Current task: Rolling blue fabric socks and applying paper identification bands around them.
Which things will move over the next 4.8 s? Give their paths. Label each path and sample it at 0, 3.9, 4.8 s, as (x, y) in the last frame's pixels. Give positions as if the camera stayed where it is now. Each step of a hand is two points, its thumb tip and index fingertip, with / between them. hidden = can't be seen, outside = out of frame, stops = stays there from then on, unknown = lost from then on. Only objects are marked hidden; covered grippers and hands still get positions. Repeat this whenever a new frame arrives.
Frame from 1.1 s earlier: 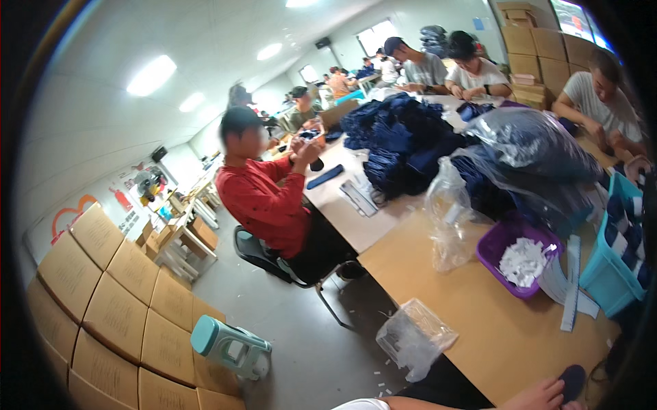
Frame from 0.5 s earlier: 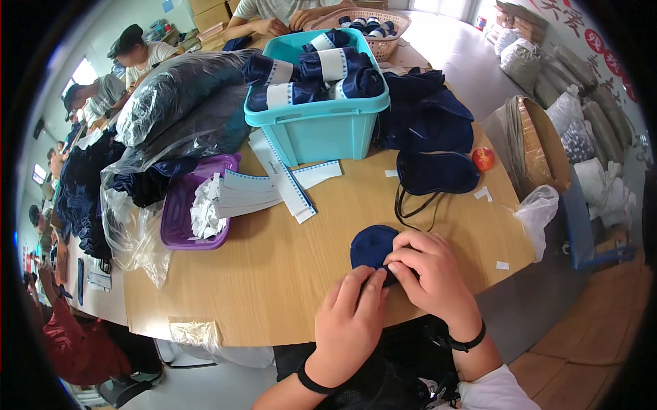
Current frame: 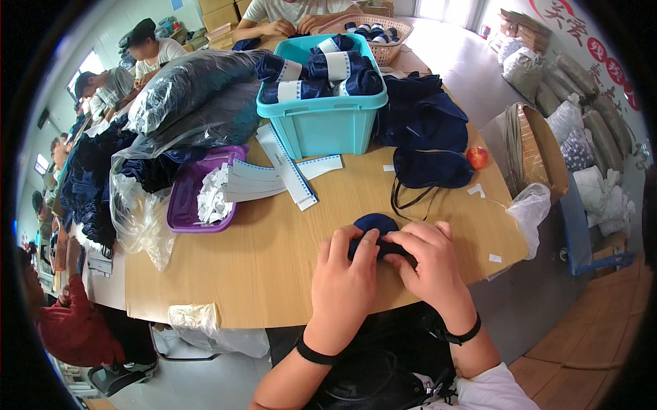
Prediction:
blue fabric socks: (376, 240) (391, 276) (393, 306)
left hand: (371, 250)/(373, 241) (390, 291)/(381, 263) (405, 317)/(397, 287)
right hand: (393, 256)/(391, 240) (392, 294)/(395, 263) (399, 311)/(410, 302)

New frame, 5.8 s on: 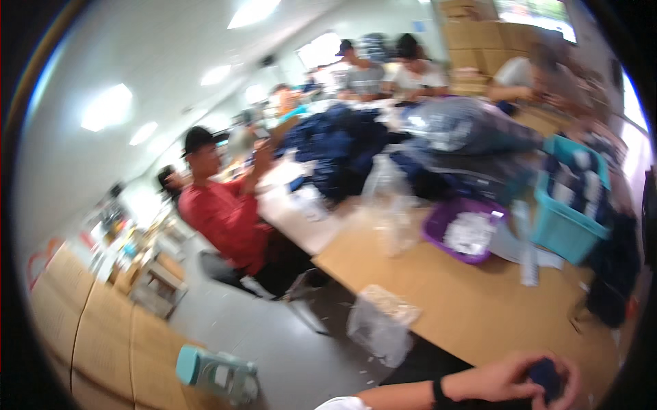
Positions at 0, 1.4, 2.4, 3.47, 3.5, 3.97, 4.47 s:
blue fabric socks: (545, 378) (586, 386) hidden hidden hidden hidden (607, 364)
navy satin eye mask with black straps: (608, 298) (598, 313) (589, 367) (612, 331) (615, 332) (623, 327) (611, 336)
left hand: (536, 392)/(556, 367) (605, 326)/(601, 321) unknown
right hand: (536, 387)/(562, 363) (572, 393)/(585, 371) unknown

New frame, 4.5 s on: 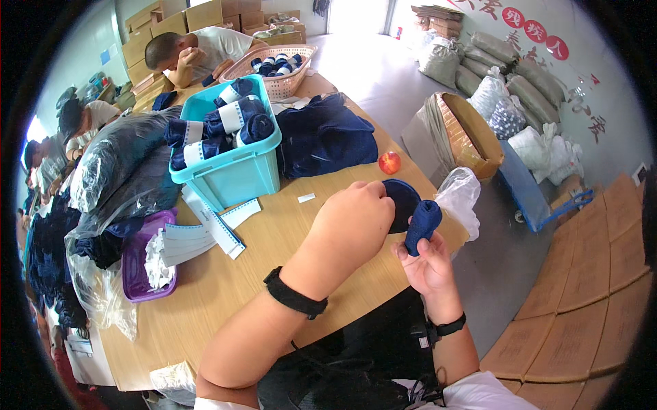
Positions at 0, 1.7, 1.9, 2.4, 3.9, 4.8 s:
blue fabric socks: (422, 225) (418, 253) (404, 281) (374, 315) (363, 315) (346, 333)
navy satin eye mask with black straps: (398, 204) (359, 227) (352, 255) (323, 292) (311, 289) (301, 295)
left hand: (382, 218)/(377, 217) (385, 238)/(383, 241) (371, 282)/(363, 281) (327, 323)/(326, 312) (318, 328)/(313, 322) (313, 340)/(308, 331)
right hand: (426, 241)/(416, 228) (423, 264)/(415, 248) (407, 296)/(394, 280) (385, 330)/(367, 306) (372, 328)/(356, 303) (362, 335)/(337, 322)

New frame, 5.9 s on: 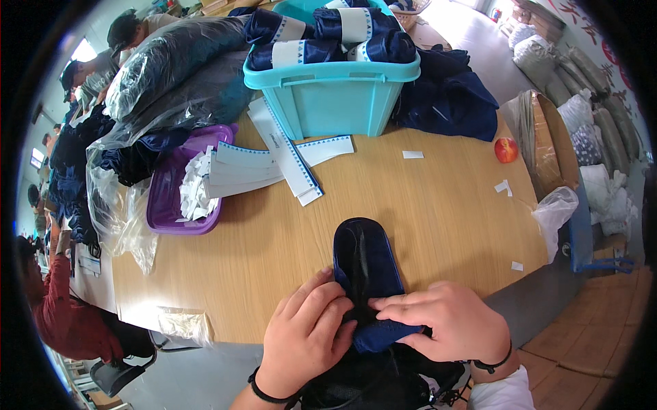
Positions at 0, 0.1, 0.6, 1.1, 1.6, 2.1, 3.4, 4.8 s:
blue fabric socks: (386, 334) (386, 334) (376, 323) (377, 314) (376, 314) hidden hidden hidden
navy satin eye mask with black straps: (368, 279) (369, 278) (367, 274) (363, 274) (361, 280) (367, 279) (366, 270) (371, 293)
left hand: (348, 321)/(350, 308) (347, 321)/(349, 305) (344, 331)/(352, 300) (357, 334)/(366, 325) (358, 340)/(365, 324) (360, 339)/(380, 339) (348, 293)/(348, 285) (352, 299)/(357, 283)
right hand: (403, 340)/(383, 319) (403, 340)/(383, 319) (398, 324)/(374, 303) (390, 319)/(367, 302) (386, 323)/(368, 297) (392, 328)/(389, 319) (378, 295)/(383, 286) (390, 288)/(390, 263)

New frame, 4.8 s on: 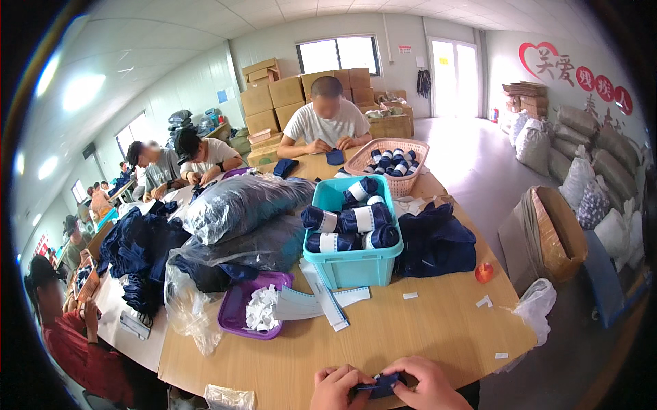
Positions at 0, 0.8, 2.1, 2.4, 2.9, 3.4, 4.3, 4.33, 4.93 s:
left hand: (367, 391)/(370, 380) (358, 396)/(365, 387) (366, 401)/(371, 385) (366, 399)/(371, 385) (367, 395)/(371, 385) (380, 396)/(380, 382) (381, 388)/(381, 377) stops
right hand: (393, 381)/(392, 364) (389, 396)/(381, 379) (390, 393)/(385, 381) (388, 394)/(387, 382) (379, 398)/(377, 380) (387, 396)/(386, 378) (387, 381)/(389, 366) (387, 381)/(389, 366) (393, 380)/(393, 372)

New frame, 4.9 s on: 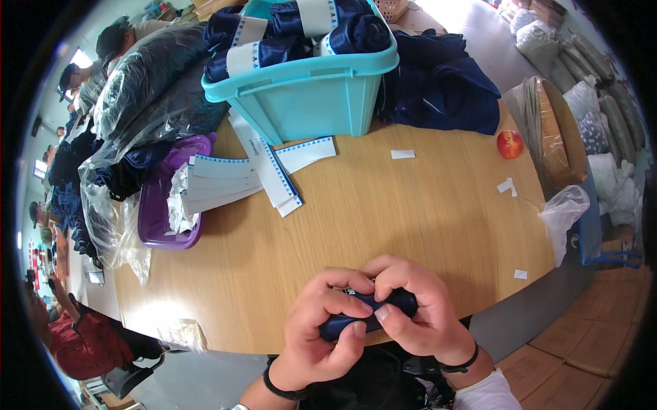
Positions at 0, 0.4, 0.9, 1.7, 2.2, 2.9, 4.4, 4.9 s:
navy satin eye mask with black straps: (369, 313) (367, 316) (371, 308) (374, 310) (370, 310) (371, 314) (346, 409) hidden
left hand: (362, 324)/(364, 311) (361, 322)/(358, 312) (368, 316)/(365, 311) (374, 315)/(373, 298) (368, 314)/(362, 306) (377, 338)/(370, 322) outside/(340, 370) unknown
right hand: (379, 309)/(379, 297) (381, 309)/(374, 301) (384, 302)/(379, 303) (384, 297)/(380, 300) (374, 325)/(378, 304) (366, 343)/(380, 314) outside unknown

